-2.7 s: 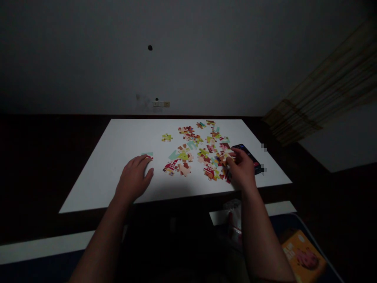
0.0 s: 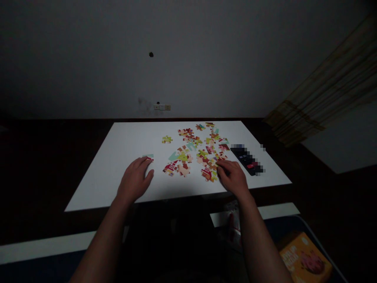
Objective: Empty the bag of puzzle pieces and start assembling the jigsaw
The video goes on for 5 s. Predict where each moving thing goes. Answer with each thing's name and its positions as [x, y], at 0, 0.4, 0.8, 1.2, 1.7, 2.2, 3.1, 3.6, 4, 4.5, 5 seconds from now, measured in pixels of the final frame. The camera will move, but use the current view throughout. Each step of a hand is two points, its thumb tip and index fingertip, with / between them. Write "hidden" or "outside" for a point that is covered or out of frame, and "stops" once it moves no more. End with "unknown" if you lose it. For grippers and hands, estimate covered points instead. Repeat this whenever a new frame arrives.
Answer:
light blue puzzle piece with red roof peak: [224, 141] [224, 141] [224, 141] [224, 141] [224, 141] [223, 140] [161, 155] [156, 156] [155, 156] [154, 157] [144, 161]
left hand: [152, 171]/[153, 161] [152, 170]/[153, 160] [152, 171]/[153, 161] [152, 171]/[153, 161] [153, 171]/[153, 160] [152, 171]/[153, 160] [149, 174]/[150, 162] [148, 174]/[150, 162] [148, 174]/[149, 161] [139, 172]/[132, 154] [131, 165]/[130, 157]
right hand: [221, 168]/[216, 163] [221, 168]/[218, 166] [221, 168]/[218, 166] [221, 168]/[217, 164] [222, 168]/[217, 165] [224, 142]/[225, 138] [163, 157]/[156, 152] [159, 159]/[152, 153] [159, 159]/[151, 152] [154, 156]/[151, 148] [144, 166]/[139, 158]

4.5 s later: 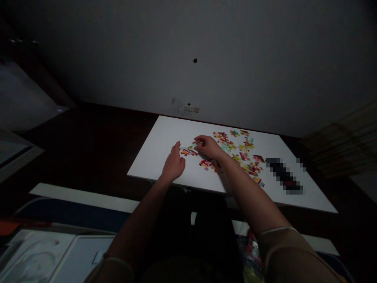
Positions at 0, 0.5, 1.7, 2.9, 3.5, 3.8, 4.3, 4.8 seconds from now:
light blue puzzle piece with red roof peak: [192, 149] [184, 151] stops
left hand: [183, 158]/[181, 142] [176, 151]/[175, 144] [179, 150]/[177, 147] [176, 158]/[176, 145] [188, 160]/[192, 152] [189, 160]/[193, 154] [188, 160]/[192, 154] [170, 156]/[173, 144]
right hand: [196, 148]/[194, 141] [187, 154]/[183, 147] [190, 154]/[188, 151] [260, 167]/[259, 164] [263, 173]/[279, 192] [262, 171]/[272, 186] [245, 169]/[255, 180] [207, 168]/[209, 163]

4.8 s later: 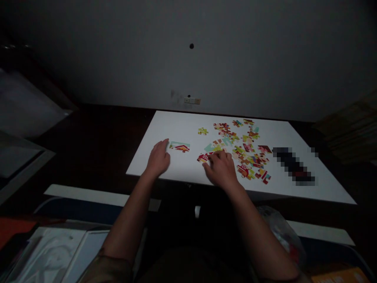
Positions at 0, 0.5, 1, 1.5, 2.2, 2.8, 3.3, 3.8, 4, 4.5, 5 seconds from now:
red puzzle piece with white lettering: [203, 158] [177, 156] [171, 155] [174, 154] [177, 152] [177, 152] hidden hidden hidden hidden hidden
light blue and green edge puzzle piece: [210, 147] [210, 147] [210, 147] [210, 147] [210, 147] [208, 148] [200, 148] [195, 147] stops
left hand: [167, 153]/[169, 140] [168, 156]/[171, 145] [171, 156]/[174, 150] [172, 156]/[176, 150] [176, 157]/[179, 148] [176, 156]/[178, 148] [177, 158]/[180, 148] [177, 159]/[179, 148] stops
right hand: [206, 164]/[208, 158] [179, 158]/[178, 151] [175, 153]/[178, 152] [187, 156]/[181, 149] [234, 152]/[227, 150] [218, 151]/[207, 146] [200, 152]/[196, 146] [193, 149]/[192, 145] [192, 148]/[190, 144] [195, 147]/[189, 145] [236, 164]/[228, 159]

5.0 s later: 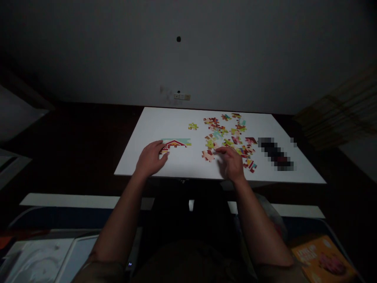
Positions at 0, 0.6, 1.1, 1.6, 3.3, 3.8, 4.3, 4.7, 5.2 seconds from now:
red and green puzzle piece: [232, 162] [232, 162] [234, 160] [217, 158] hidden [216, 160] stops
orange and purple puzzle piece: hidden hidden hidden hidden [190, 150] [180, 155] [169, 159] stops
left hand: [167, 154]/[167, 145] [168, 153]/[169, 144] [170, 153]/[169, 145] [170, 152]/[169, 145] [165, 156]/[166, 147] [163, 153]/[165, 148] [159, 153]/[165, 148] [162, 154]/[165, 149] [168, 152]/[167, 149]
right hand: [225, 156]/[217, 151] [242, 159]/[238, 160] [241, 179]/[237, 169] [225, 177]/[219, 167] [194, 149]/[194, 141] unknown

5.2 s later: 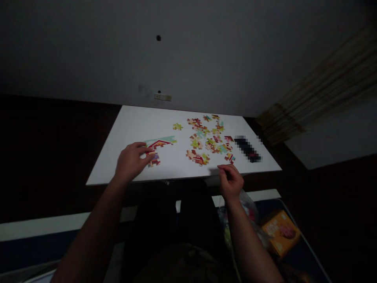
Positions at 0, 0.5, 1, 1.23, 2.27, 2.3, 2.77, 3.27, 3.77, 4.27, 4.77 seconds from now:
red, yellow and blue striped puzzle piece: [230, 158] [230, 158] [228, 159] [227, 157] [159, 151] stops
right hand: [221, 171]/[218, 169] [238, 170]/[238, 162] [229, 161]/[232, 152] [225, 159]/[231, 148] [161, 149]/[159, 150] [161, 149]/[159, 150] [190, 145]/[184, 142] unknown

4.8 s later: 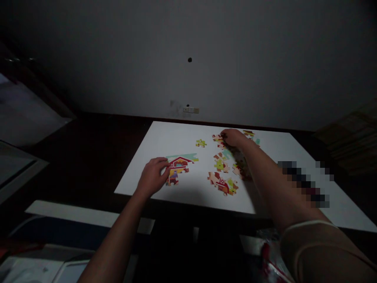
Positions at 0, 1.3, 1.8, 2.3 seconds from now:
dark red patterned puzzle piece: [224, 138] [187, 172] stops
right hand: [225, 139]/[223, 137] [184, 176]/[176, 174] [187, 176]/[180, 172] [183, 177]/[183, 174]

